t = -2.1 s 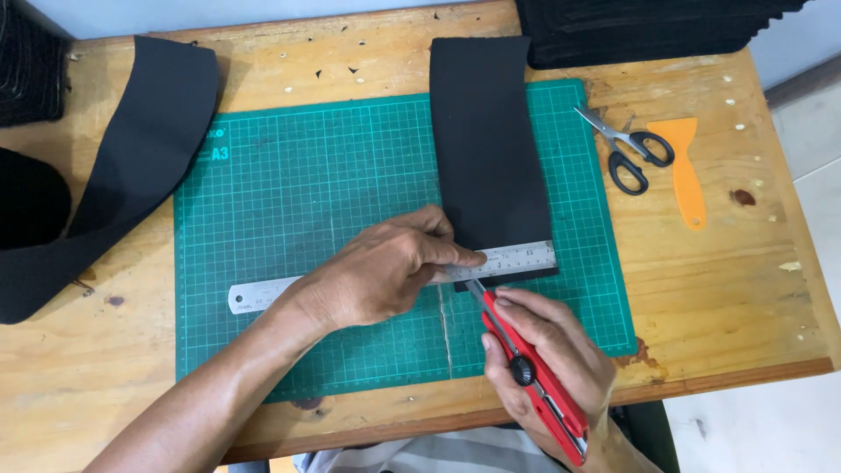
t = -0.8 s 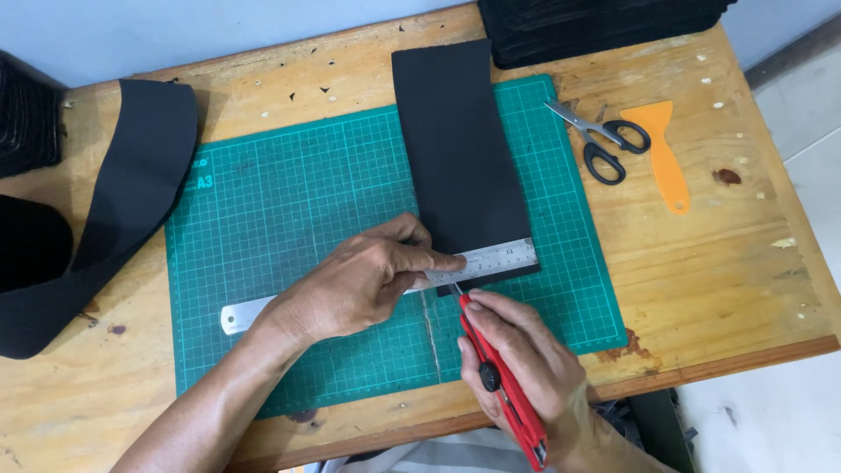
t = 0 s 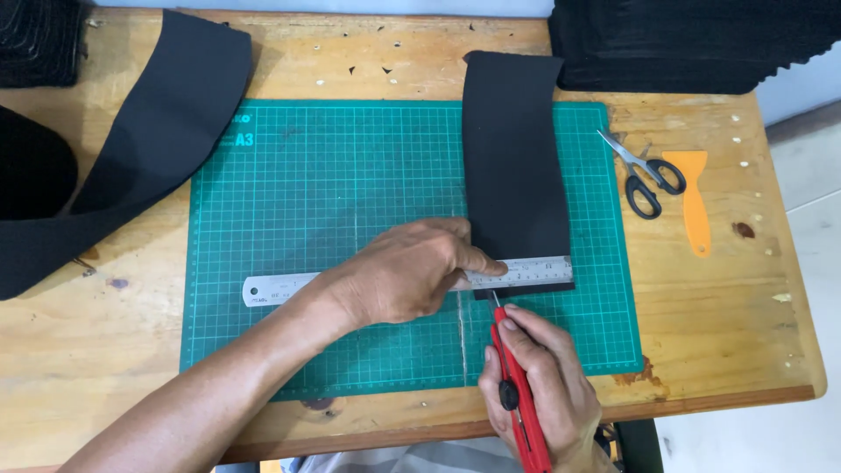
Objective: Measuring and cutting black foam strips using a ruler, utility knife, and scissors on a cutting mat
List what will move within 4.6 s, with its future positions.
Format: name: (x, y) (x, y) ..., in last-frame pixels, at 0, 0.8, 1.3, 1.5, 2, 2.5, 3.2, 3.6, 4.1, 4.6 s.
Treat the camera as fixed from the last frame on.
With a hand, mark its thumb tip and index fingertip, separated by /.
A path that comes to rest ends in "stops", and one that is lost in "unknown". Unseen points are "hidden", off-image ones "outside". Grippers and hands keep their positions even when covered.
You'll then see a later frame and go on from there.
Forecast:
steel ruler: (409, 280) (407, 282) (407, 280) (407, 280) (413, 280) (422, 282) (424, 284) (426, 285) (424, 287) (432, 285)
red utility knife: (519, 392) (518, 387) (515, 386) (516, 385) (661, 335) (624, 313) (615, 308) (616, 309) (626, 309) (633, 316)
right hand: (487, 345)/(500, 322) (485, 343)/(498, 319) (484, 343)/(498, 319) (488, 341)/(499, 319) (633, 295)/(619, 274) (589, 289)/(586, 271) (587, 286)/(580, 265) (589, 287)/(581, 266) (596, 286)/(587, 255) (598, 289)/(600, 269)

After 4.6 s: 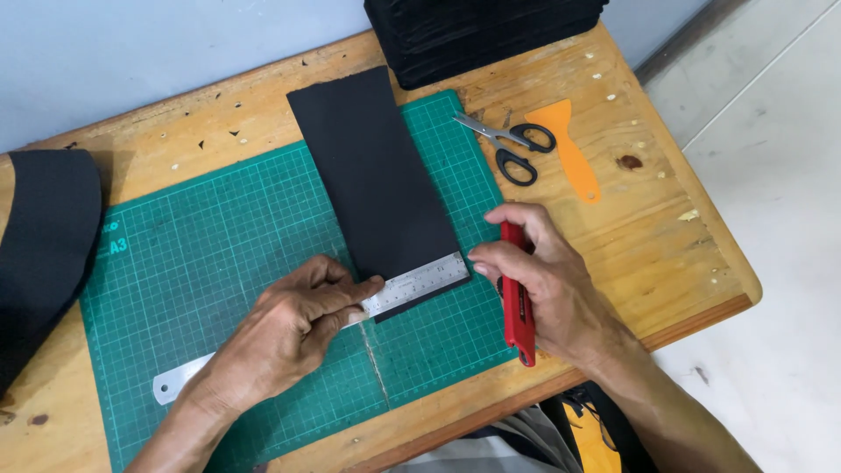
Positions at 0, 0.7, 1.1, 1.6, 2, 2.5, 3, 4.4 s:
red utility knife: (516, 292) (506, 294) (516, 321) (460, 397) (431, 401) (434, 402) (433, 403) (402, 416)
right hand: (480, 274)/(470, 257) (469, 273)/(464, 246) (472, 284)/(476, 241) (403, 370)/(403, 333) (379, 363)/(379, 340) (387, 360)/(378, 345) (384, 367)/(378, 348) (369, 363)/(359, 349)

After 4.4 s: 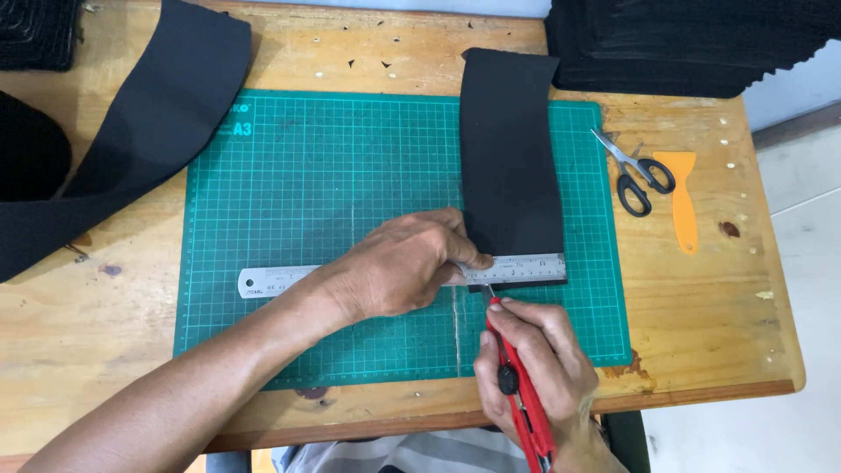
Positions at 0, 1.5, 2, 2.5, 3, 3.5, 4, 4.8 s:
red utility knife: (520, 384) (488, 378) (513, 379) (510, 363) (498, 364) (521, 379) (703, 357) (680, 305)
left hand: (455, 275)/(489, 261) (453, 270)/(487, 259) (455, 270)/(488, 259) (457, 271)/(488, 260) (456, 271)/(489, 260) (458, 273)/(489, 259) (473, 289)/(489, 264) (475, 290)/(492, 267)
right hand: (490, 326)/(491, 309) (485, 334)/(485, 321) (493, 340)/(495, 325) (489, 328)/(494, 316) (484, 330)/(490, 316) (497, 342)/(493, 327) (670, 298)/(683, 290) (676, 283)/(661, 246)

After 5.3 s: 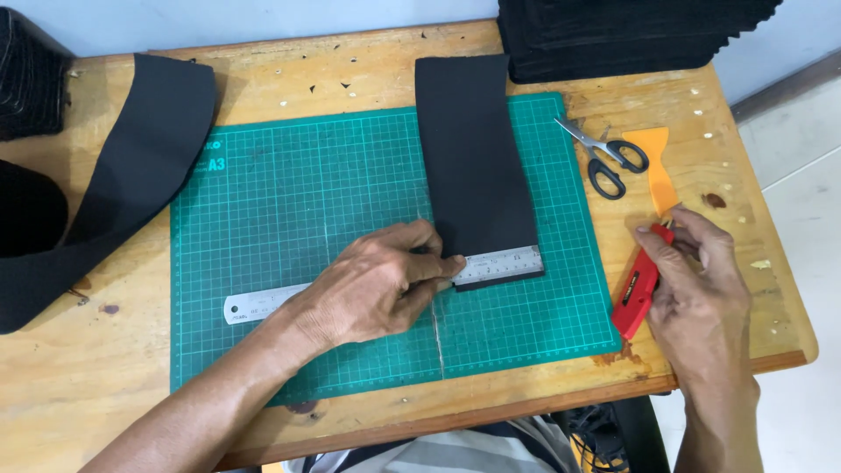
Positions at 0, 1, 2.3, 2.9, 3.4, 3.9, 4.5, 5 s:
steel ruler: (384, 284) (370, 285) (246, 182) (182, 173) (316, 211) (446, 231) (452, 224) (467, 230)
short black foam strip: (473, 168) (474, 174) (497, 177) (473, 196) (464, 222) (464, 224) (466, 231) (462, 223)
left hand: (444, 278)/(461, 267) (434, 285)/(446, 238) (237, 133)/(218, 102) (151, 87)/(170, 74) (310, 160)/(321, 114) (458, 205)/(442, 151) (464, 214)/(447, 139) (473, 242)/(461, 151)
right hand: (683, 257)/(641, 229) (520, 272)/(507, 238) (568, 223)/(566, 165) (505, 305)/(509, 258) (478, 384)/(467, 315) (510, 327)/(506, 292) (500, 334)/(504, 307) (508, 341)/(512, 308)

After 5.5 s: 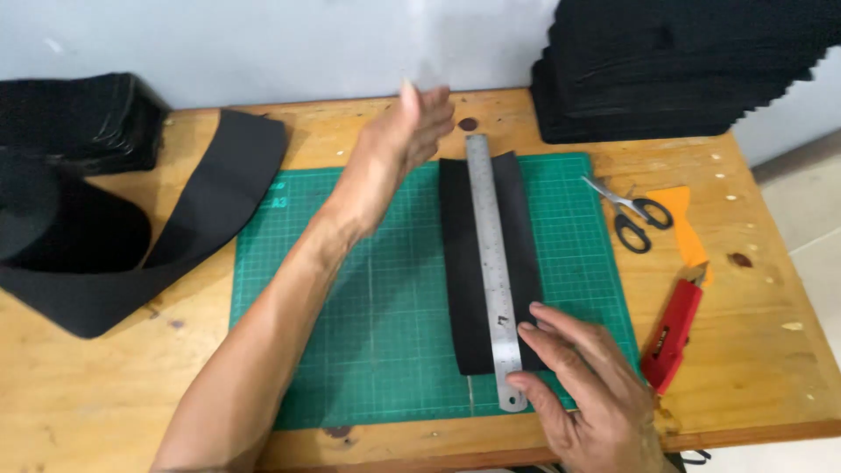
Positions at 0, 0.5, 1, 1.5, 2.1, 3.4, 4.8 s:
steel ruler: (493, 263) (493, 263) (493, 263) (493, 263) (493, 263) (501, 264) (510, 266)
left hand: (406, 88)/(447, 92) (289, 61)/(391, 45) (412, 151)/(426, 128) (286, 439)/(241, 360) (173, 419)/(176, 414) (504, 284)/(492, 216) (522, 286)/(510, 201)
right hand: (511, 372)/(522, 328) outside/(310, 408) (521, 366)/(532, 311) (536, 364)/(542, 315) (538, 360)/(544, 313) (539, 341)/(542, 283) (529, 176)/(524, 154)

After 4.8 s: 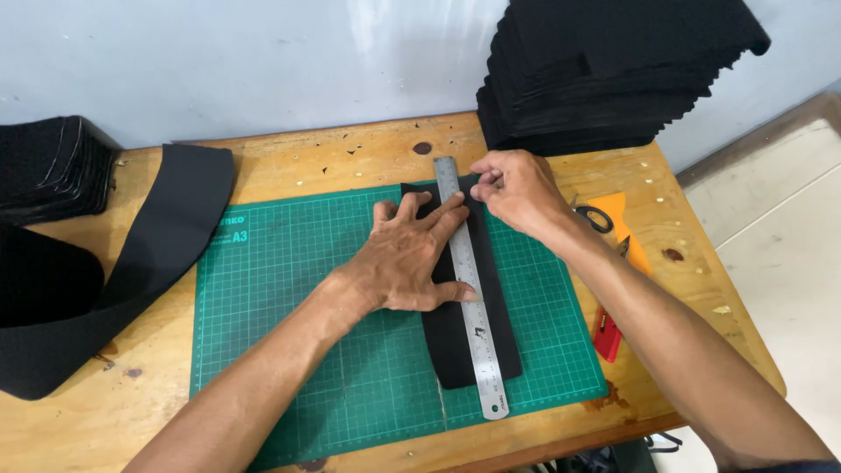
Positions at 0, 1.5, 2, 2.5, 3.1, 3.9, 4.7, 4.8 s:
left hand: (478, 296)/(462, 216) (487, 327)/(466, 219) (499, 350)/(470, 217) (498, 346)/(473, 217) (500, 346)/(472, 215) (502, 361)/(474, 230) (495, 350)/(476, 238) (496, 353)/(475, 240)
right hand: (478, 191)/(473, 171) (524, 385)/(528, 380) (527, 363)/(522, 360) (530, 358)/(527, 366) (523, 359)/(523, 367) (527, 362)/(523, 367) (516, 367)/(517, 369) (513, 327)/(506, 318)

